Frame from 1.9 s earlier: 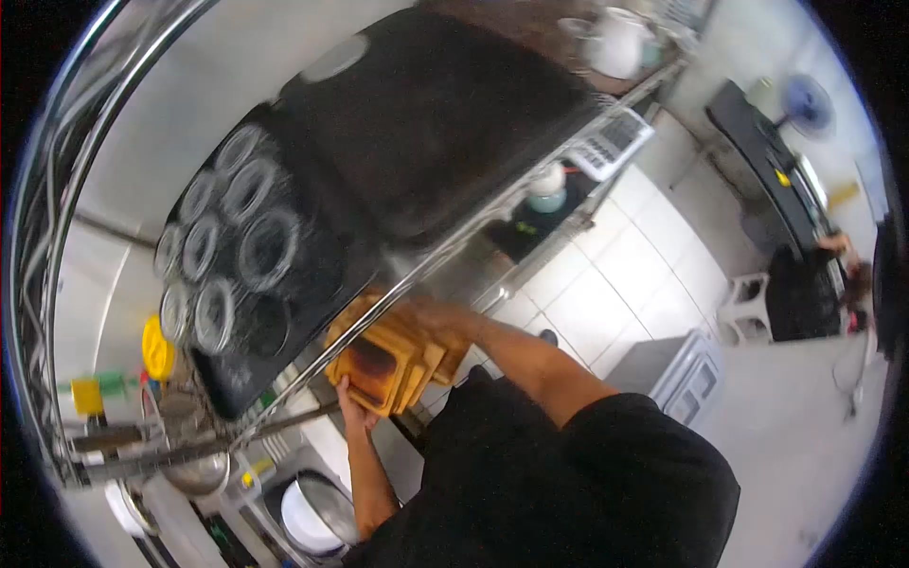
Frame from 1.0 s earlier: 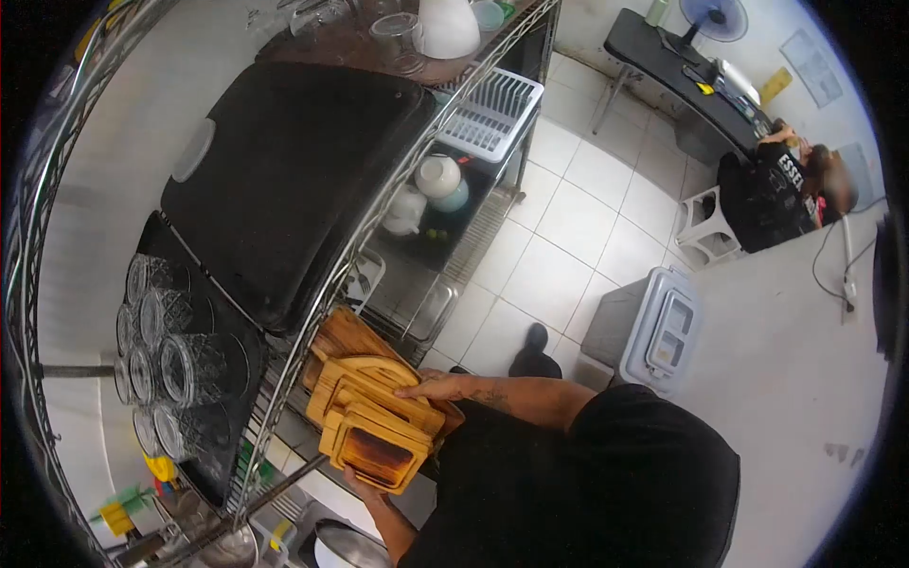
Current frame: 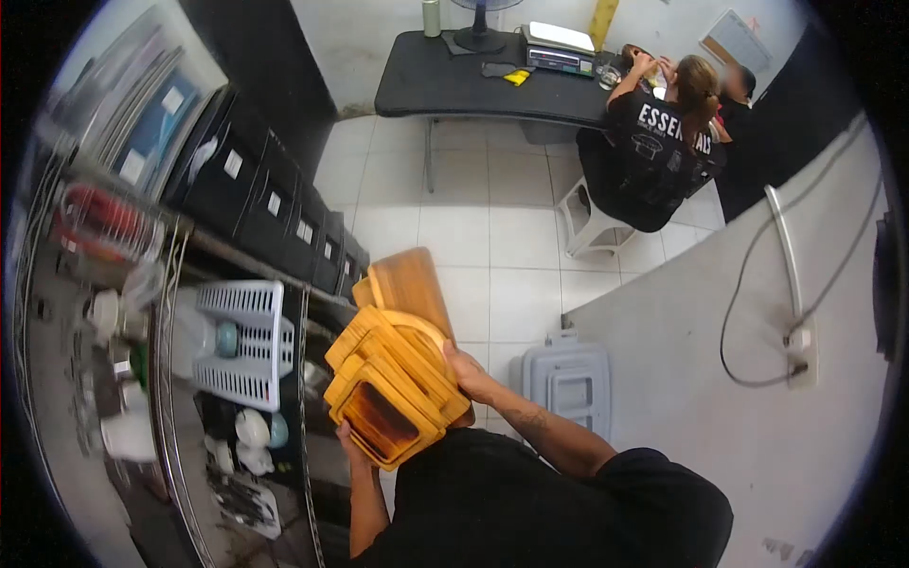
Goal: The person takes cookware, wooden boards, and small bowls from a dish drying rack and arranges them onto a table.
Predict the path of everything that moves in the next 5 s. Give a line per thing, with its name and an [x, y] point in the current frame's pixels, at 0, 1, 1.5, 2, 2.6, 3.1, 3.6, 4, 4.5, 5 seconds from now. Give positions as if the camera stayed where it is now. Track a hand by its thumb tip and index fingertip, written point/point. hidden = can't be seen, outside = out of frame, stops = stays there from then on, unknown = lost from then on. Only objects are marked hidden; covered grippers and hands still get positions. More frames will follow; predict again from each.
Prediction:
stack of wooden boards: [392, 390] [418, 99] [414, 85] [418, 77] [419, 69] [425, 68] stops
long wooden tray: [419, 310] [454, 81] [454, 79] [474, 76] [490, 75] stops
left hand: [343, 422]/[356, 399] [386, 89]/[397, 100] [390, 67]/[399, 79] [397, 61]/[405, 70] [402, 50]/[408, 61] [412, 46]/[421, 57] [415, 37]/[414, 47] [436, 16]/[436, 18] [570, 117]/[578, 155] outside
right hand: [447, 342]/[429, 346] [464, 79]/[461, 92] [456, 71]/[457, 80] [486, 65]/[490, 71] [449, 46]/[460, 51] [448, 49]/[445, 72] [460, 65]/[445, 79] [471, 77]/[461, 93] [463, 288]/[454, 292] [355, 400]/[354, 399]

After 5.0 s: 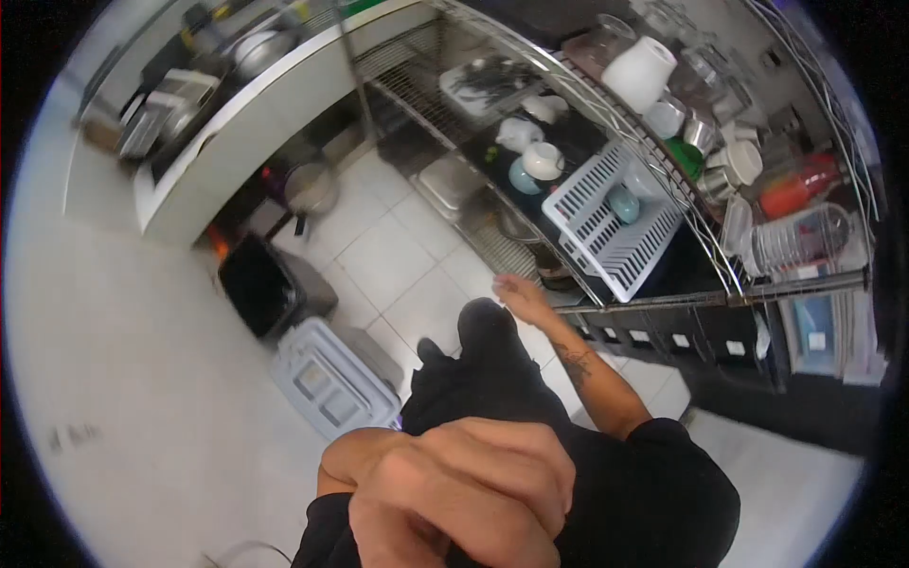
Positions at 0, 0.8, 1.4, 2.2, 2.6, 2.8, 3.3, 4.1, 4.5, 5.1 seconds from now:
left hand: outside [415, 110]/[419, 112] [443, 147]/[443, 154] [442, 168]/[443, 173] [479, 162]/[482, 167] [476, 154]/[481, 158] [452, 72]/[458, 82] [407, 47]/[413, 47] [396, 52]/[393, 58] [552, 178]/[558, 140]
right hand: [496, 289]/[496, 284] [574, 150]/[585, 150] [597, 157]/[602, 159] [624, 183]/[627, 188] [578, 140]/[582, 138] [554, 111]/[564, 109] [469, 79]/[475, 82] [475, 136]/[482, 134] [605, 193]/[618, 197] [615, 205]/[626, 199]

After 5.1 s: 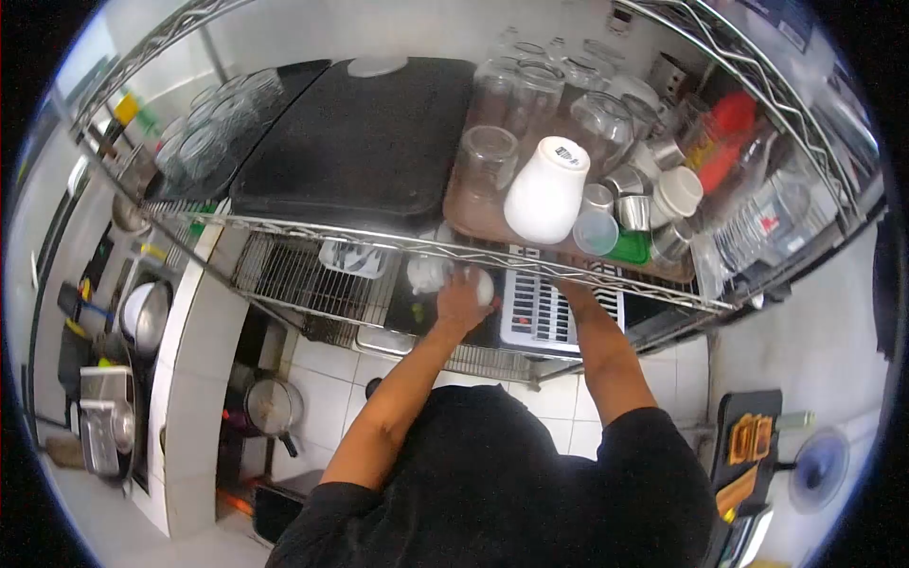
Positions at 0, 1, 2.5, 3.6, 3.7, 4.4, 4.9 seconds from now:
small teal bowl: hidden [463, 356] [547, 493] [551, 499] [561, 501] [681, 539] [734, 506]
stack of white and blue bowls: [476, 290] [457, 351] [548, 490] [552, 496] [562, 497] [683, 538] [735, 506]
black bowl with teal interior: hidden [477, 294] [486, 296] [443, 342] [452, 359] [683, 448] [760, 460]
left hand: [492, 307]/[473, 265] [443, 312]/[465, 327] [497, 318]/[464, 286] [458, 360]/[431, 321] [460, 379]/[436, 338] [674, 465]/[685, 430] [753, 478]/[760, 441]
right hand: [554, 271]/[558, 256] [489, 346]/[484, 349] [564, 498]/[561, 487] [559, 502]/[553, 493] [568, 504]/[563, 494] [685, 542]/[678, 542] [734, 511]/[732, 513]

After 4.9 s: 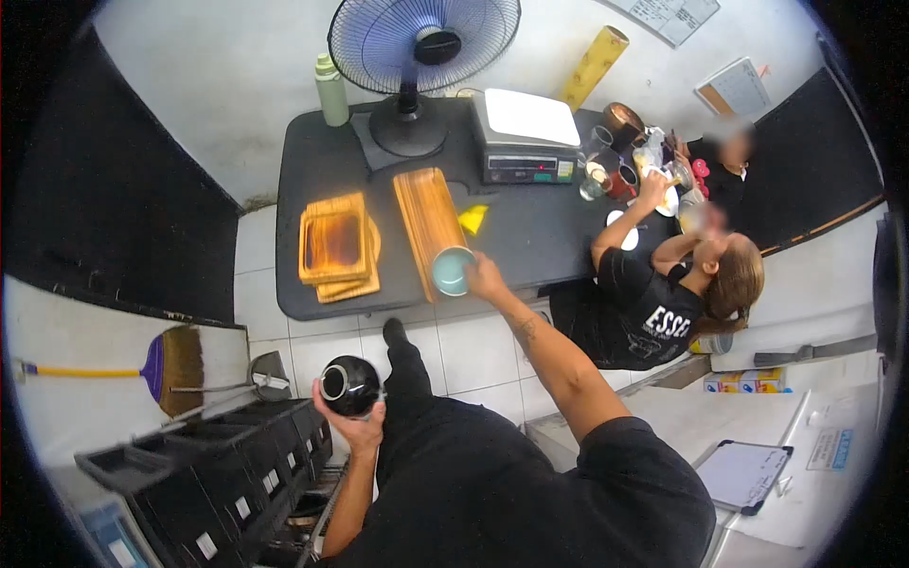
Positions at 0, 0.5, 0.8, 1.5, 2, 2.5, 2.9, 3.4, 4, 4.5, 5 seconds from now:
small teal bowl: [454, 271] [446, 256] [446, 248] [430, 248] stops
stack of white and blue bowls: [453, 274] [445, 261] [445, 254] [429, 255] stops
black bowl with teal interior: [348, 386] [379, 231] [399, 210] [432, 185] [424, 190] stops
left hand: [382, 402]/[315, 382] [383, 231]/[368, 220] [394, 201]/[406, 201] [408, 168]/[433, 173] [410, 173]/[436, 179] [409, 177]/[436, 188] [403, 203]/[422, 219] [405, 217]/[415, 229] [414, 222]/[398, 223] [409, 207]/[397, 200] [416, 206]/[411, 196]
right hand: [465, 266]/[469, 256] [453, 248]/[463, 238] [460, 234]/[483, 217] [422, 197]/[429, 180] [423, 203]/[431, 171] [432, 187]/[459, 165] [477, 237]/[470, 253] [459, 225]/[446, 242] [475, 248]/[465, 267] [496, 292]/[487, 309] [490, 363]/[490, 374]

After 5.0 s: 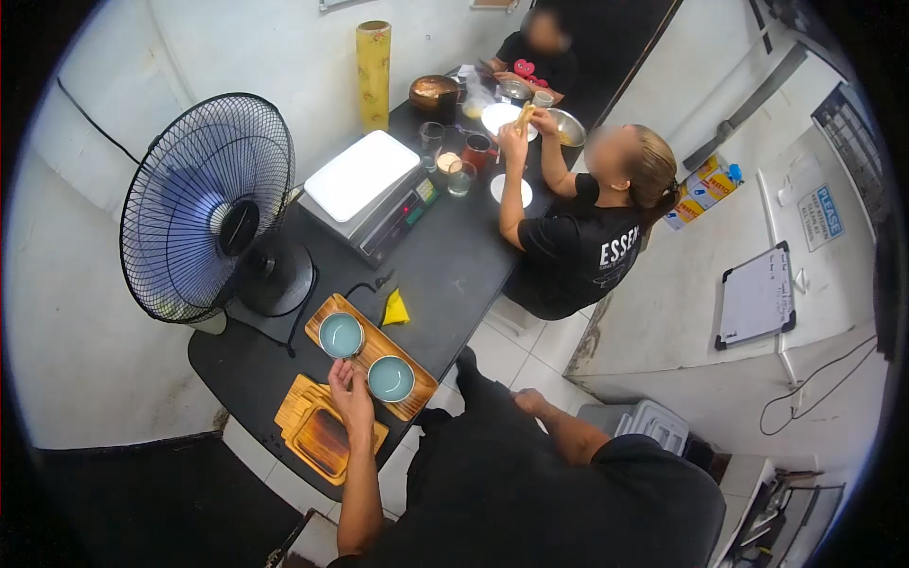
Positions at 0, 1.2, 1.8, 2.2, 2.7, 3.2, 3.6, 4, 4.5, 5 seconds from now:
black bowl with white rim: hidden hidden hidden hidden hidden hidden hidden hidden outside [599, 544]
left hand: [357, 370]/[343, 360] [502, 435]/[508, 442] [587, 528]/[585, 527] outside/[614, 564] outside outside outside outside outside [589, 559]/[576, 553]
right hand: [510, 394]/[516, 397] [537, 350]/[545, 348] [552, 567]/[553, 548] unknown

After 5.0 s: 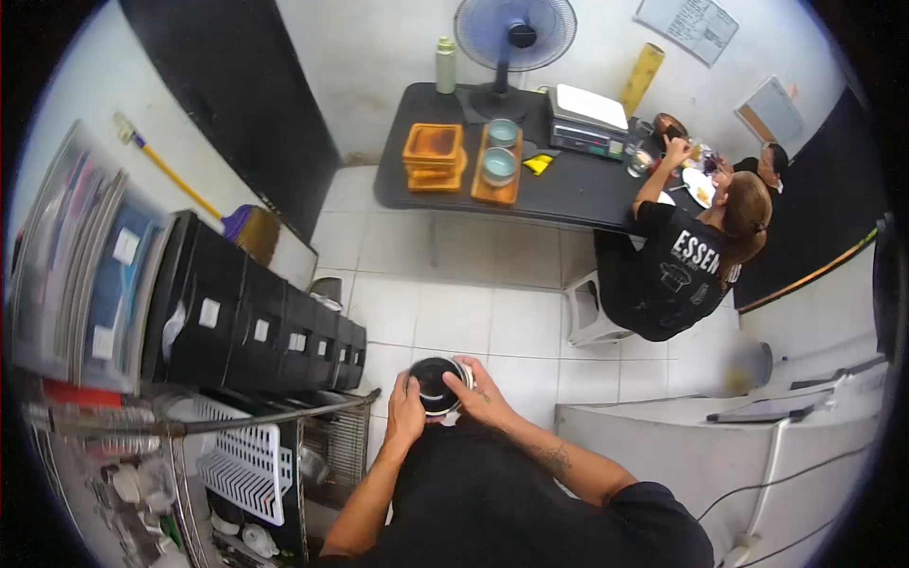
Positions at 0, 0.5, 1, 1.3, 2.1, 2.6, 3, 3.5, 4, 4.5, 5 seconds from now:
black bowl with white rim: [436, 386] [508, 216] [498, 147] [500, 148] [497, 173] [498, 162] [498, 162] [500, 153] [500, 154] [500, 154] hidden
white bowl: [460, 381] [525, 222] [535, 135] [504, 121] [502, 128] [501, 134] [501, 132] [503, 126] [503, 130] [503, 130] hidden
left hand: [412, 376]/[414, 368] [489, 204]/[489, 205] [484, 143]/[480, 146] [485, 149]/[479, 148] [485, 173]/[480, 174] [491, 162]/[489, 163] [493, 162]/[498, 165] [500, 148]/[500, 162] [483, 167]/[485, 181] [479, 318]/[479, 332] [506, 421]/[505, 422]
right hand: [445, 376]/[453, 358] [523, 209]/[528, 206] [544, 119]/[541, 127] [508, 107]/[513, 109] [500, 113]/[495, 109] [507, 121]/[496, 123] [507, 121]/[494, 121] [505, 112]/[500, 117] [534, 105]/[535, 102] [475, 162]/[460, 157] [395, 344]/[377, 342]

